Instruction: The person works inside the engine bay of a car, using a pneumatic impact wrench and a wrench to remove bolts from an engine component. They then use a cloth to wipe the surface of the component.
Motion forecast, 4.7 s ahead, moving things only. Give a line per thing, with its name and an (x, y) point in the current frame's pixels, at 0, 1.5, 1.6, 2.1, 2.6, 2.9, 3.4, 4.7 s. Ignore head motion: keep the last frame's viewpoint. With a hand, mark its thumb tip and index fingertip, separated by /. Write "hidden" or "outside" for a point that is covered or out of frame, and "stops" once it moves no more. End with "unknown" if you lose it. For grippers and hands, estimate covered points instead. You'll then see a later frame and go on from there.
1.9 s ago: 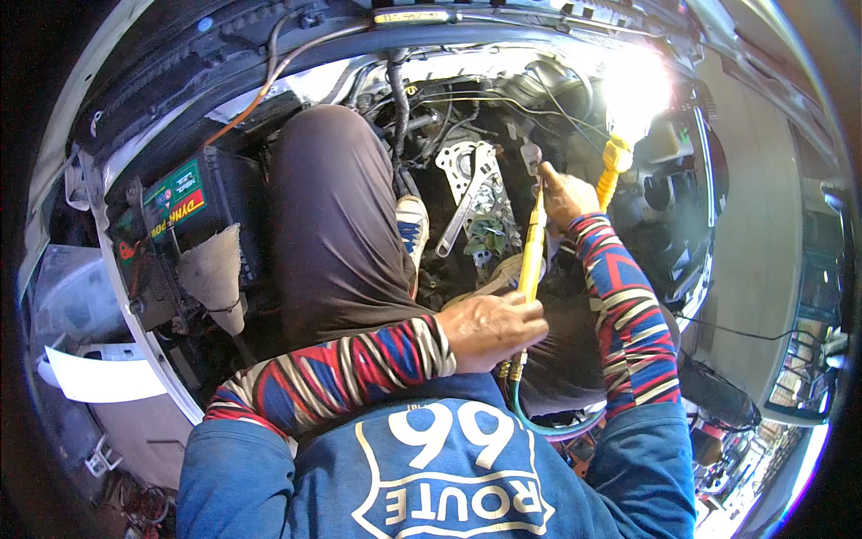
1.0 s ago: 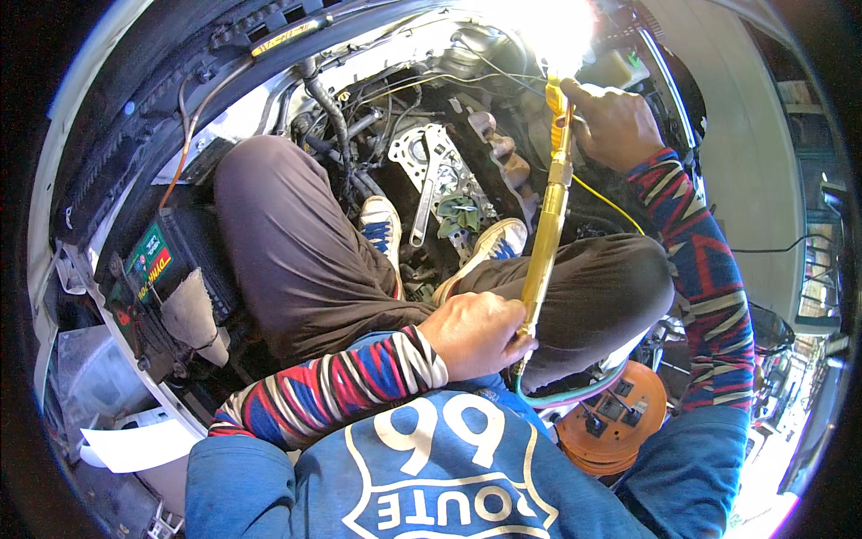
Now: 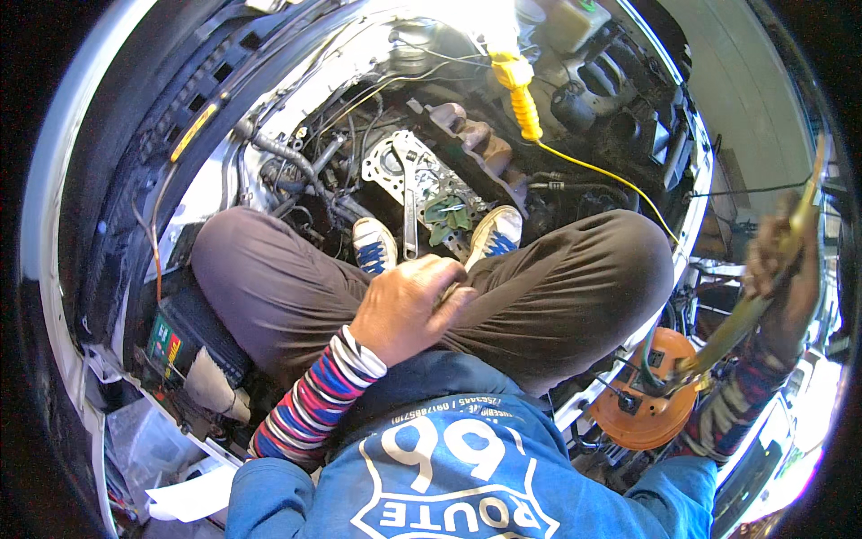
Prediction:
brass gas torch: (754, 299) (636, 241) stops
left hand: (467, 294)/(458, 282) (428, 239)/(414, 237) (431, 235)/(418, 235) (424, 230)/(413, 218) (435, 225)/(428, 220) (439, 219)/(432, 213) (431, 222)/(425, 219) (354, 195)/(358, 187)
right hand: (812, 221)/(778, 221) (733, 252)/(704, 200) (744, 259)/(715, 197) (744, 253)/(710, 208) (673, 254)/(684, 233) (584, 242)/(565, 225) (492, 227)/(497, 198) (622, 473)/(614, 477)

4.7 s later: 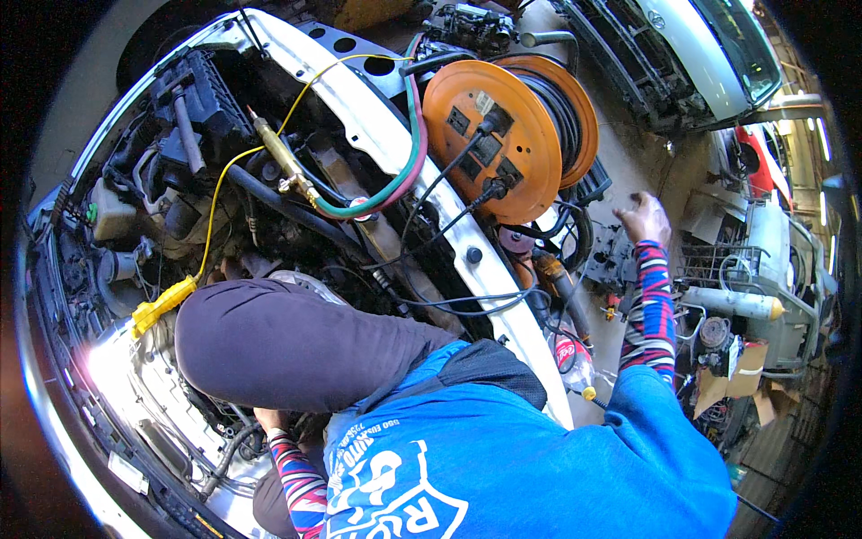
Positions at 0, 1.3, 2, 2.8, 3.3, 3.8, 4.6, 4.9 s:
crumpled silver foil: (253, 342) (253, 342) (253, 342) (253, 342) (253, 342) (252, 341) (235, 313) (223, 347)
left hand: (268, 392)/(264, 384) (257, 365)/(256, 362) (268, 347)/(265, 354) (261, 368)/(266, 376) (271, 352)/(267, 356) (271, 349)/(269, 356) (263, 308)/(260, 313) (234, 346)/(239, 345)
right hand: (622, 185)/(628, 187) (244, 255)/(249, 281) (255, 325)/(257, 322) (256, 307)/(249, 296) (274, 265)/(270, 257) (265, 322)/(259, 313) (241, 263)/(242, 301) (236, 257)/(230, 305)

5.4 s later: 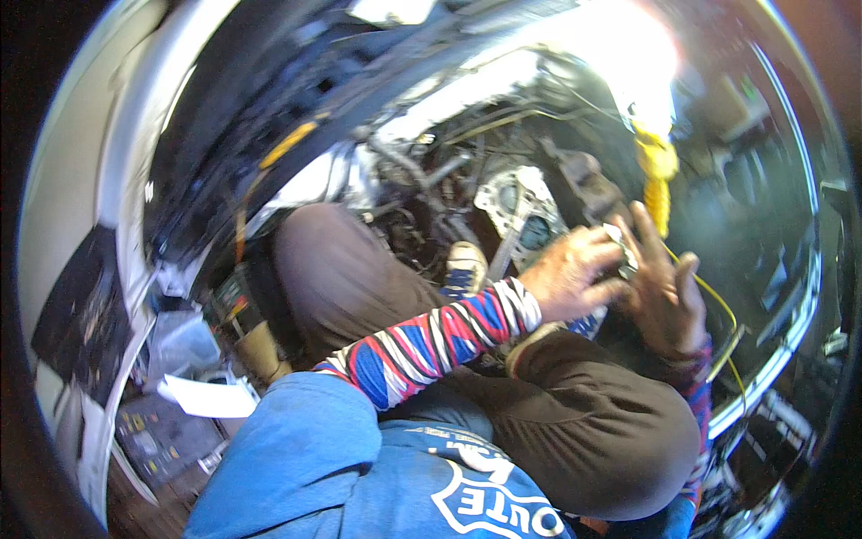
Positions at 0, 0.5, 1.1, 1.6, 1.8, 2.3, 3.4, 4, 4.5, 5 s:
yellow-handled work lamp: (655, 152) (655, 152) (655, 152) (655, 152) (655, 152) (655, 152) (655, 152) (655, 152) (651, 160) (677, 170)
crumpled silver foil: (621, 251) (554, 234) (454, 253) (421, 237) (382, 264) (444, 240) (439, 270) (432, 226) (465, 235) (489, 240)
left hand: (617, 286)/(622, 258) (584, 289)/(582, 257) (411, 241)/(388, 236) (418, 212)/(426, 207) (388, 246)/(403, 212) (433, 181)/(440, 161) (431, 219)/(440, 220) (439, 210)/(447, 213) (469, 240)/(474, 229) (488, 250)/(488, 243)
right hand: (699, 251)/(629, 210) (623, 210)/(583, 192) (528, 238)/(524, 236) (624, 223)/(489, 198) (674, 225)/(501, 154) (569, 290)/(465, 204) (476, 282)/(460, 237) (524, 410)/(543, 280) (639, 203)/(644, 190) (658, 206)/(665, 182)

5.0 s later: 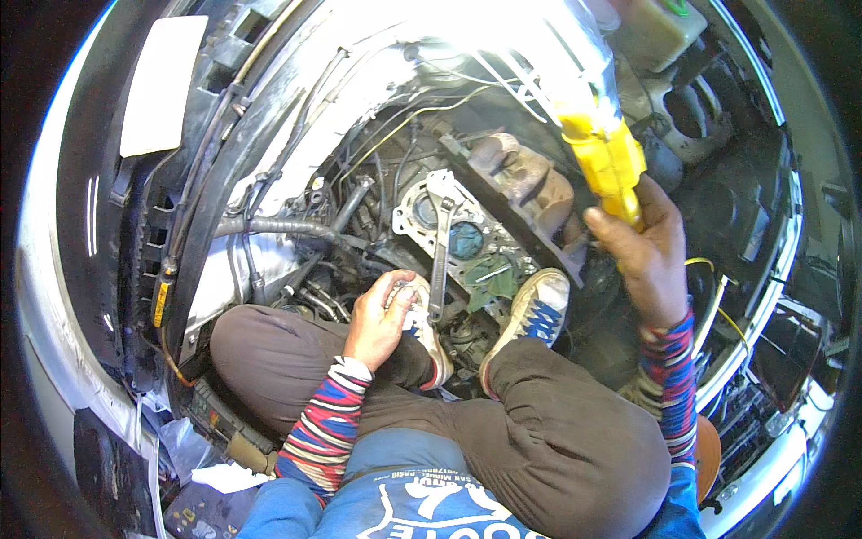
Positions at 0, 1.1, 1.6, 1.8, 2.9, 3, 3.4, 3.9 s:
yellow-handled work lamp: (603, 151) (567, 251) (584, 245) (586, 246) (557, 235) (552, 236) (544, 234) (536, 236)
thin metal rod: (492, 274) (492, 274) hidden hidden hidden hidden hidden (468, 267)
left hand: (412, 291)/(412, 279) (464, 302)/(464, 290) (502, 286)/(503, 276) (498, 283)/(493, 283) (481, 283)/(473, 274) (479, 283)/(472, 276) (471, 261)/(457, 271) (458, 275)/(447, 282)
right hand: (587, 203)/(591, 163) (575, 277)/(588, 253) (588, 263)/(594, 239) (591, 261)/(599, 236) (565, 259)/(576, 238) (563, 260)/(576, 240) (558, 259)/(572, 239) (555, 262)/(571, 239)

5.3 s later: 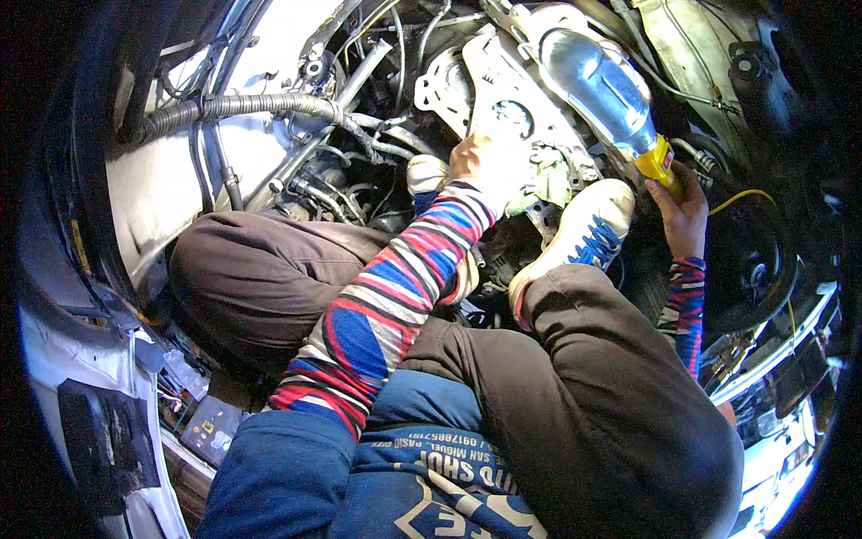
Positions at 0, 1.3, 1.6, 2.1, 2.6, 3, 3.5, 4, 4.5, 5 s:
thin metal rod: hidden (451, 37) (469, 46) (452, 38) (465, 36) (424, 2) outside hidden hidden hidden
left hand: (524, 146)/(509, 146) (459, 54)/(458, 68) (472, 54)/(463, 65) (463, 50)/(456, 58) (468, 62)/(464, 66) (426, 26)/(429, 36) outside unknown
right hand: (650, 181)/(665, 161) (645, 180)/(660, 161) (642, 180)/(657, 162) (640, 179)/(666, 158) (637, 180)/(671, 149) (646, 179)/(684, 144) (588, 233)/(605, 209) (592, 258)/(611, 233) (604, 248)/(603, 216) (658, 325)/(600, 290)

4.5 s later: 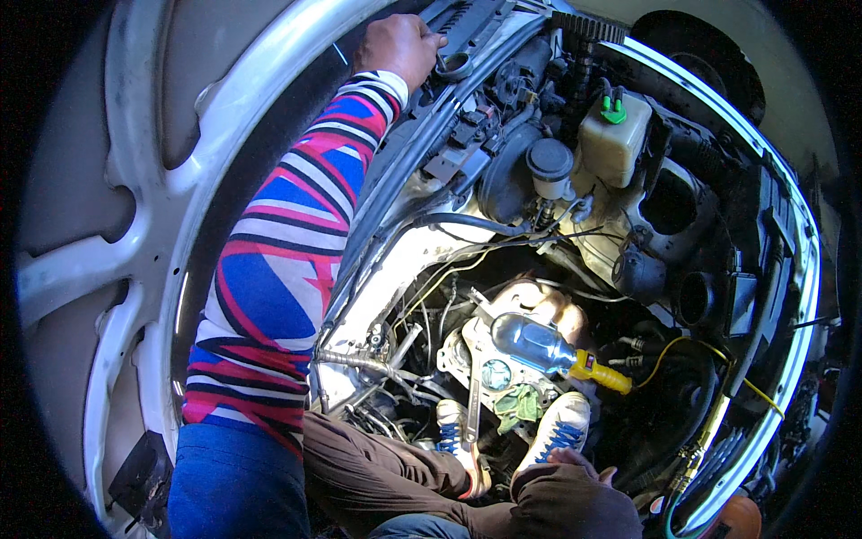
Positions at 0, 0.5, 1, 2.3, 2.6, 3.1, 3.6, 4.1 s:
thin metal rod: (444, 30) (425, 40) hidden hidden hidden hidden hidden hidden
left hand: (441, 38)/(421, 37) (415, 29)/(394, 39) (395, 191)/(396, 176) (513, 371)/(510, 373) (511, 371)/(509, 375) (520, 377)/(516, 374) (522, 376)/(514, 376) (521, 376)/(520, 369)
right hand: (571, 441)/(573, 420) (578, 471)/(544, 463) (567, 460)/(554, 459) (540, 413)/(542, 403) (533, 404)/(536, 397) (527, 395)/(529, 389) (527, 376)/(530, 382) (536, 397)/(535, 383)

